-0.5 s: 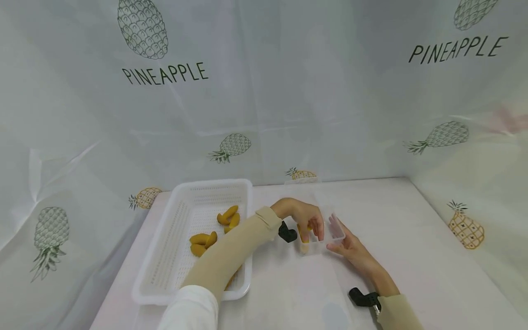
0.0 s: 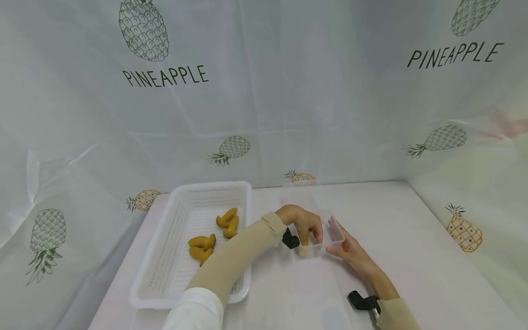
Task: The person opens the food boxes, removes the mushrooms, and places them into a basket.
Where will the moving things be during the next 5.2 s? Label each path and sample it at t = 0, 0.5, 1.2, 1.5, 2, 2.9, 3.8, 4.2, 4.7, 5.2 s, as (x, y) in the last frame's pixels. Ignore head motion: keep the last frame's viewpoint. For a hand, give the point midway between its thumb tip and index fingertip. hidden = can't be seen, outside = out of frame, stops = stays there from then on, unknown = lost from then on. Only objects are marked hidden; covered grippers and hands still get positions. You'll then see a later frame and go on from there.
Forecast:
yellow mushroom: (305, 240) (304, 240) (304, 241) (305, 242) (306, 242) (305, 237) (310, 235) (313, 231) (312, 215) (286, 205)
left hand: (314, 249) (313, 246) (308, 248) (306, 249) (309, 248) (314, 243) (318, 239) (322, 233) (317, 215) (287, 204)

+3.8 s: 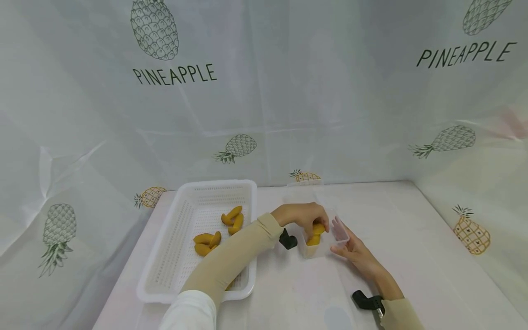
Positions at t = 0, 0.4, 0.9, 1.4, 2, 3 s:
yellow mushroom: (316, 234) (319, 230) (319, 214) (293, 202) (248, 201) (208, 204)
left hand: (323, 239) (327, 232) (323, 214) (293, 203) (245, 202) (204, 206)

